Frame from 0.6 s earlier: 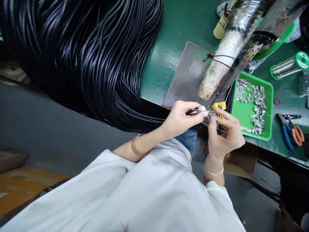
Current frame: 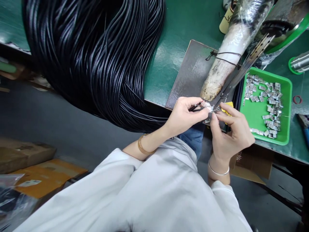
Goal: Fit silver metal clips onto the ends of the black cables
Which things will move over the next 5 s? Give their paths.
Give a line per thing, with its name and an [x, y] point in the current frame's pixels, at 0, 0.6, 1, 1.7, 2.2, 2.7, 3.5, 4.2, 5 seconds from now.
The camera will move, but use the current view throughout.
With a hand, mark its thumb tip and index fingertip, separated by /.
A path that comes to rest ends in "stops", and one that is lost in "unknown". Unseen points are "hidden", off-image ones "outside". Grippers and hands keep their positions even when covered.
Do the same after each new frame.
black cable: [195, 107] [195, 107] [196, 110] [184, 97] [203, 125] [199, 118] [198, 119] [200, 124] [196, 115]
silver metal clip: [214, 110] [215, 109] [214, 113] hidden hidden [217, 113] [213, 118] stops
thin solder wire: [231, 98] [229, 99] [228, 100] [269, 88] [261, 87] [221, 101] [219, 100] hidden hidden
left hand: [211, 109]/[207, 115] [211, 109]/[204, 116] [212, 113]/[205, 119] [197, 101]/[192, 104] [218, 130]/[213, 135] [215, 127]/[209, 125] [212, 123]/[211, 125] [210, 126]/[215, 125] [211, 120]/[207, 121]
right hand: [213, 117]/[214, 116] [213, 120]/[216, 122] [218, 124]/[221, 123] [263, 123]/[272, 123] [268, 113]/[272, 114] [217, 120]/[218, 117] [214, 122]/[215, 119] [216, 123]/[216, 123] [222, 124]/[224, 125]

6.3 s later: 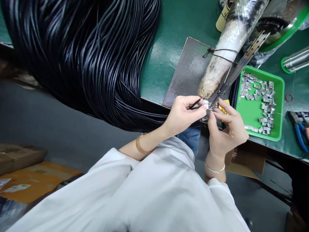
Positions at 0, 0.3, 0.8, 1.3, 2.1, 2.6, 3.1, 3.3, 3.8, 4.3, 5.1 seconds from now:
black cable: [195, 104] [194, 105] [195, 106] [194, 111] [196, 105] [195, 106] [194, 107] [193, 106] [193, 106] [195, 117] [194, 106]
silver metal clip: [212, 106] [211, 107] [209, 109] [212, 112] [213, 109] [211, 110] [212, 109] [211, 106] [210, 108] [213, 119] [211, 107]
left hand: [210, 107]/[208, 112] [207, 108]/[204, 114] [205, 111]/[201, 117] [209, 114]/[200, 121] [207, 109]/[204, 115] [206, 110]/[202, 117] [207, 112]/[205, 115] [208, 109]/[206, 111] [205, 111]/[202, 114] [210, 121]/[208, 123] [207, 109]/[201, 114]
right hand: [211, 115]/[214, 113] [211, 113]/[213, 112] [251, 127]/[257, 126] [212, 117]/[214, 117] [211, 116]/[213, 117] [210, 118]/[212, 121] [211, 117]/[214, 117] [211, 115]/[213, 115] [210, 117]/[213, 119] [217, 116]/[222, 117] [210, 113]/[213, 113]

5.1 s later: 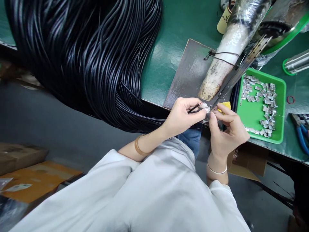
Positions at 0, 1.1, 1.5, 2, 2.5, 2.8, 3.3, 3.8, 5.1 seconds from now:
black cable: [194, 108] [191, 120] [195, 109] hidden hidden hidden hidden hidden hidden
silver metal clip: [211, 110] [206, 121] hidden hidden hidden hidden hidden hidden hidden
black cable: hidden hidden hidden hidden hidden hidden [192, 119] [203, 123] [194, 111]
silver metal clip: hidden hidden hidden [242, 124] [246, 124] [250, 124] [209, 116] [209, 114] [211, 111]
left hand: [208, 111]/[201, 117] [206, 122]/[194, 131] [208, 115]/[202, 111] [207, 169]/[208, 168] [209, 120]/[202, 121] [208, 119]/[204, 120] [208, 122]/[205, 123] [207, 122]/[208, 122] [213, 116]/[208, 116]
right hand: [211, 116]/[213, 115] [268, 131]/[274, 126] [241, 122]/[246, 126] [244, 125]/[247, 125] [254, 114]/[256, 116] [257, 122]/[264, 125] [210, 121]/[211, 119] [211, 121]/[212, 122] [209, 121]/[211, 122]

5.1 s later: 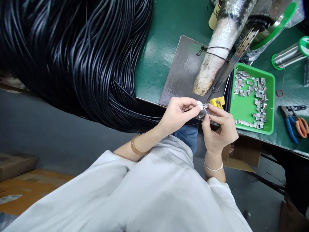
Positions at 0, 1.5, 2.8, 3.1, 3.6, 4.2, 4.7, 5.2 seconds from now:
right hand: [205, 116]/[206, 117] [207, 113]/[208, 111] [205, 112]/[208, 112] [207, 110]/[208, 110] [207, 109]/[209, 110] [207, 114]/[209, 113] [214, 114]/[218, 113] [209, 114]/[213, 115]

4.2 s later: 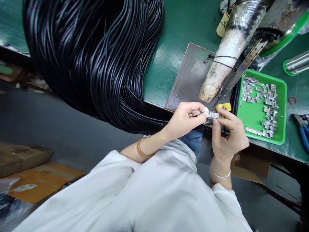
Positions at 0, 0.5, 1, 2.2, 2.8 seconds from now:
silver metal clip: [213, 115] [214, 114] [213, 114] [212, 109] [211, 111]
right hand: [212, 120]/[215, 119] [220, 120]/[223, 119] [215, 120]/[218, 122] [212, 116]/[214, 114] [211, 119]/[213, 119]

